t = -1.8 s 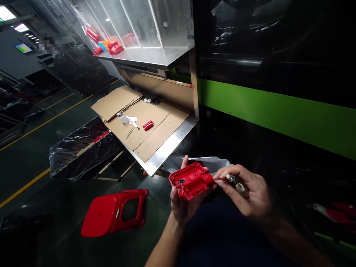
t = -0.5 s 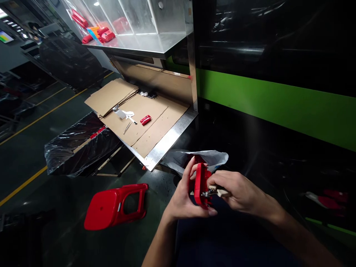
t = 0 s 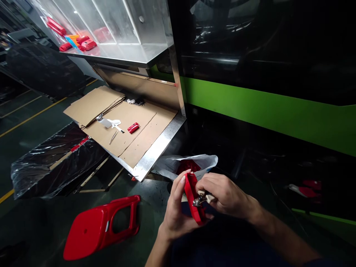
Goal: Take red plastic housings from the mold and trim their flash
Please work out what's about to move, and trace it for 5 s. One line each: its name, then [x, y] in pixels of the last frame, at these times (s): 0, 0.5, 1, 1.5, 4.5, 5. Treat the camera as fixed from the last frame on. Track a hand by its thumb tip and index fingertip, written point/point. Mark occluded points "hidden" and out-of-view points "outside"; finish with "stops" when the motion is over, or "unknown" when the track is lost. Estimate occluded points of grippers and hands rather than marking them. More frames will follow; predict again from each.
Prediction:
red plastic housing: [194, 197] [187, 199] [196, 206] [188, 200] [189, 195] [184, 187]
white-handled flush cutters: [205, 198] [221, 185] [202, 183] [218, 178] [211, 176] [210, 181]
left hand: [211, 221]/[182, 180] [209, 224]/[170, 180] [203, 208]/[191, 205] [209, 215]/[173, 191] [208, 208]/[171, 173] unknown
right hand: [207, 192]/[201, 197] [208, 185]/[209, 182] [196, 192]/[197, 187] [209, 173]/[208, 173] [199, 187]/[202, 175] [203, 179]/[203, 180]

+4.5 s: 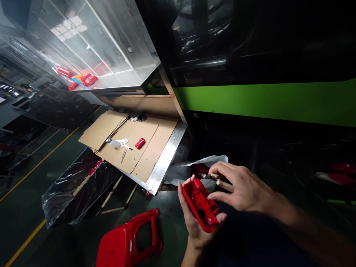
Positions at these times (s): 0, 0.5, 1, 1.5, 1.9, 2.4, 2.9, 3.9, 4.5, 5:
red plastic housing: [201, 204] [195, 196] [190, 189] [191, 197] [195, 201] [193, 207] [193, 208] [197, 200] [201, 187] [203, 185]
white-handled flush cutters: [219, 181] [218, 187] [248, 146] [250, 145] [204, 193] [197, 200] [197, 201] [200, 191] [209, 198] [212, 211]
right hand: [209, 195]/[211, 181] [211, 186]/[212, 187] [245, 153]/[243, 150] [255, 144]/[243, 144] [206, 202]/[197, 178] [198, 206]/[191, 188] [198, 205]/[191, 188] [203, 198]/[199, 182] [201, 202]/[201, 197] [209, 199]/[208, 203]

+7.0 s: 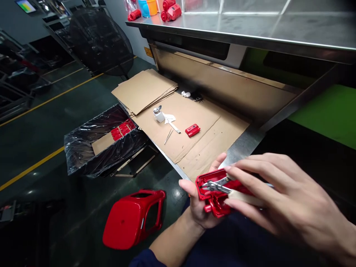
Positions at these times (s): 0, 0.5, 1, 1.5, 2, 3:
red plastic housing: [218, 192] [225, 190] [229, 182] [239, 189] [252, 205] [250, 220]
white-handled flush cutters: [231, 190] [238, 189] [239, 183] [247, 186] [259, 186] [250, 192]
left hand: [181, 181]/[224, 157] [191, 177]/[232, 154] [199, 173]/[231, 150] [204, 176]/[245, 154] [210, 166]/[265, 167] [210, 171]/[281, 200]
right hand: [235, 197]/[231, 170] [237, 197]/[235, 170] [239, 186]/[239, 174] [251, 195]/[253, 175] [264, 193]/[259, 169] [263, 199]/[248, 178]

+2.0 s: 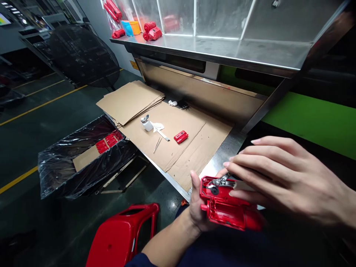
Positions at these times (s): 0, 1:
red plastic housing: [228, 202] [227, 217]
white-handled flush cutters: [231, 183] [225, 190]
left hand: [190, 170]/[238, 166] [191, 175]/[252, 194]
right hand: [236, 190]/[229, 168] [235, 195]/[223, 177]

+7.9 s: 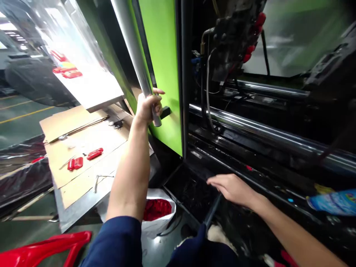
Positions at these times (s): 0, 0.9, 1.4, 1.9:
green sliding machine door: [153, 67] hidden hidden outside
red plastic housing: [249, 53] hidden hidden [281, 64]

